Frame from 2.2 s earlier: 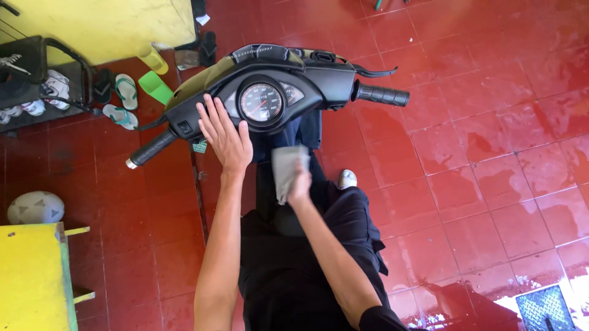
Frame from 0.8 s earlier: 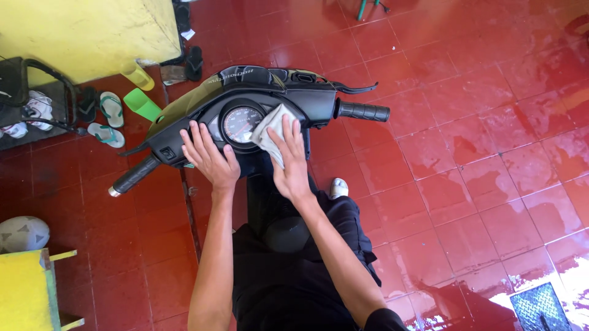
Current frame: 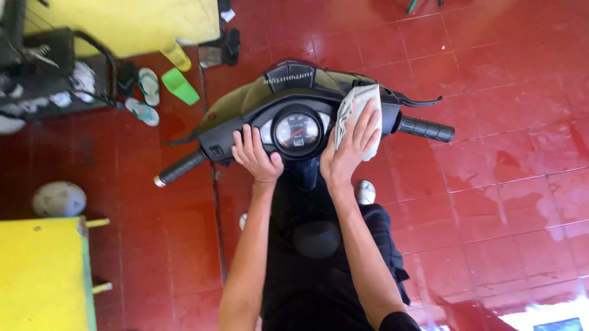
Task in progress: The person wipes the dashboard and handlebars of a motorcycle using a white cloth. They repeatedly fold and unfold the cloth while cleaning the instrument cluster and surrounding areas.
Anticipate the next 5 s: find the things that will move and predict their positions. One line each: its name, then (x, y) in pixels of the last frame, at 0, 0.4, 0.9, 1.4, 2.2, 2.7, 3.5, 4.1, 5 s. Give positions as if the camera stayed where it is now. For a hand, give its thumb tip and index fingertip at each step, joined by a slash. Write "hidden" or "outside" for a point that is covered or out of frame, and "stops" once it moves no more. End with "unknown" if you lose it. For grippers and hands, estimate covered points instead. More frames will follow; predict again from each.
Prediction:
white cloth: (359, 120) (319, 148) (381, 171) (323, 150) (272, 154) (277, 207) (267, 164) (319, 186) (300, 177)
left hand: (279, 155)/(257, 128) (278, 160)/(257, 131) (261, 169)/(238, 147) (242, 139)/(230, 116) (233, 145)/(229, 119) (235, 139)/(226, 121) (220, 137)/(223, 115) (242, 137)/(228, 117) (242, 138)/(228, 121)
right hand: (332, 127)/(350, 105) (300, 166)/(314, 143) (380, 169)/(383, 164) (312, 169)/(317, 142) (260, 173)/(245, 147) (281, 199)/(280, 186) (256, 181)/(239, 159) (326, 174)/(326, 168) (323, 163)/(316, 162)

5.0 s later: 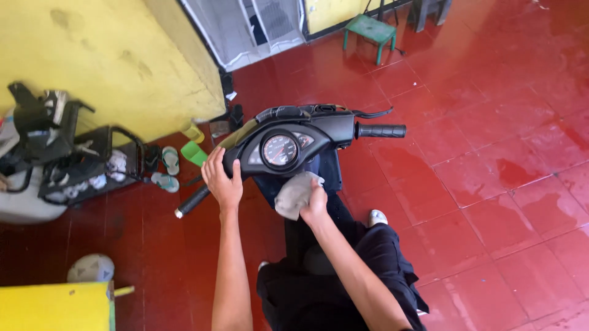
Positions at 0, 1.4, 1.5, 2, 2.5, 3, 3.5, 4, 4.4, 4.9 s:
white cloth: (296, 194) (282, 194) (284, 206) (299, 220) (301, 220) (276, 190) (263, 207) (282, 224) (229, 154) (217, 155)
left hand: (238, 159)/(225, 148) (241, 187)/(235, 180) (251, 211)/(259, 196) (284, 216)/(280, 205) (292, 212)/(292, 210) (260, 184)/(266, 178) (242, 209)/(252, 200) (264, 213)/(250, 209) (200, 185)/(202, 194) (200, 192)/(192, 181)
right hand: (312, 176)/(309, 179) (293, 183)/(296, 182) (289, 191)/(295, 190) (299, 211)/(298, 213) (298, 208)/(297, 208) (321, 184)/(316, 179) (326, 176)/(314, 175) (291, 225)/(287, 226) (233, 167)/(211, 142) (215, 163)/(207, 153)

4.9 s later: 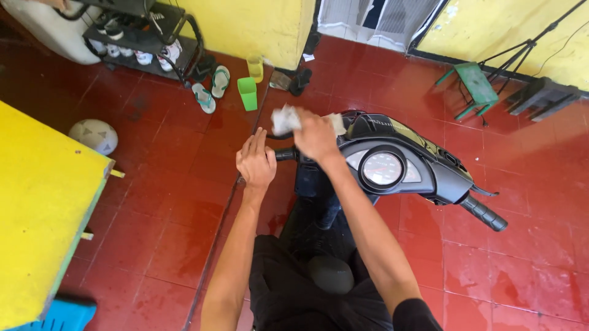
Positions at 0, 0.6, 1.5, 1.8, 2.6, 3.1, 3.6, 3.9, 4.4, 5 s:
white cloth: (304, 122) (280, 106) (324, 159) (463, 169) (411, 139) (513, 191) (428, 192) (395, 175) (381, 165) (365, 205)
left hand: (265, 146)/(265, 131) (265, 150)/(259, 128) (262, 146)/(265, 140) (331, 140)/(336, 128) (360, 137)/(363, 127) (368, 138)/(366, 128) (364, 138)/(365, 129) (363, 137)/(365, 128) (363, 151)/(364, 124) (350, 168)/(354, 148)
right hand: (298, 128)/(296, 113) (287, 125)/(284, 106) (337, 172)/(336, 163) (450, 171)/(447, 160) (420, 156)/(415, 156) (492, 186)/(496, 186) (400, 201)/(424, 176) (367, 183)/(389, 154) (365, 174)/(363, 144) (355, 219)/(357, 191)

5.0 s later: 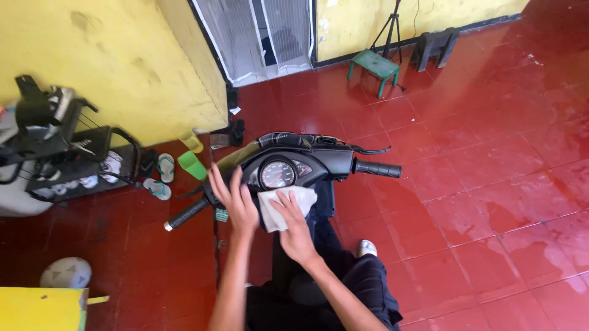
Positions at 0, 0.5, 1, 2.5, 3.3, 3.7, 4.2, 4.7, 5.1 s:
white cloth: (286, 207) (301, 255) (302, 253) (303, 265) (307, 272) (306, 269) (303, 267) (294, 267) (293, 263)
small white spray bottle: hidden hidden hidden hidden hidden outside (378, 265) (339, 235) (332, 229)
left hand: (247, 186)/(243, 168) (295, 253)/(300, 246) (294, 248)/(293, 236) (297, 260)/(301, 256) (300, 263)/(304, 259) (299, 260)/(302, 254) (296, 260)/(300, 255) (287, 260)/(293, 256) (286, 257)/(291, 253)
right hand: (286, 223)/(271, 200) (300, 242)/(297, 236) (400, 307)/(401, 300) (407, 302)/(409, 319) (414, 318)/outside outside (389, 265)/(394, 261) (345, 220)/(338, 214) (326, 223)/(328, 211)

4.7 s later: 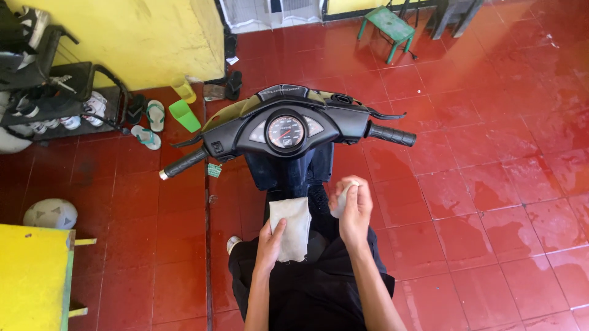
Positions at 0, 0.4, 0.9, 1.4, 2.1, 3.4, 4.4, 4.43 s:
white cloth: (290, 228) (289, 225) (284, 219) (273, 224) (286, 237) (292, 242) stops
small white spray bottle: (343, 200) (336, 193) (354, 185) (375, 191) (384, 225) (397, 223) (422, 214) (423, 214)
left hand: (284, 221)/(289, 217) (283, 218)/(287, 215) (273, 213)/(277, 206) (264, 219)/(268, 213) (277, 230)/(281, 224) (283, 234)/(288, 228) stops
right hand: (352, 184)/(345, 179) (331, 187)/(334, 174) (347, 181)/(354, 165) (365, 182)/(374, 177) (371, 207)/(384, 207) (386, 204)/(403, 207) (416, 202)/(427, 200) (418, 203)/(429, 201)

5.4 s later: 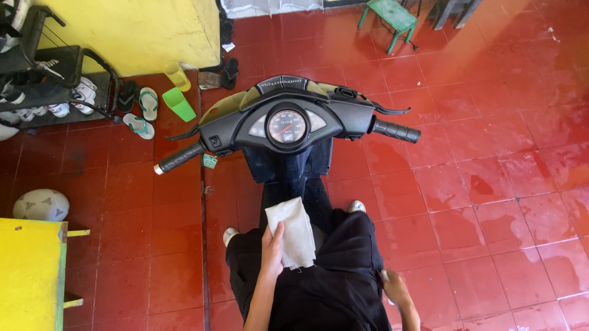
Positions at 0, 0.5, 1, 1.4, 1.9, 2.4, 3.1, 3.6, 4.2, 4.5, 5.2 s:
white cloth: (292, 233) (293, 236) (292, 237) (292, 237) (293, 238) (297, 243) (300, 242) (308, 235) (337, 216) (372, 181) (314, 128)
left hand: (280, 226)/(286, 220) (282, 228)/(287, 222) (283, 228)/(288, 221) (283, 228)/(289, 222) (285, 229)/(290, 223) (289, 232)/(293, 224) (294, 230)/(297, 223) (301, 221)/(304, 213) (333, 199)/(330, 186) (288, 185)/(279, 161) (213, 135)/(209, 112)
right hand: (384, 278)/(379, 277) (381, 283)/(375, 279) (377, 285)/(381, 269) (371, 292)/(375, 264) (373, 277)/(381, 269) (372, 278)/(373, 269) (393, 280)/(399, 281) (401, 239)/(397, 243) (350, 203)/(338, 201) (374, 174)/(376, 175) (296, 142)/(315, 117)

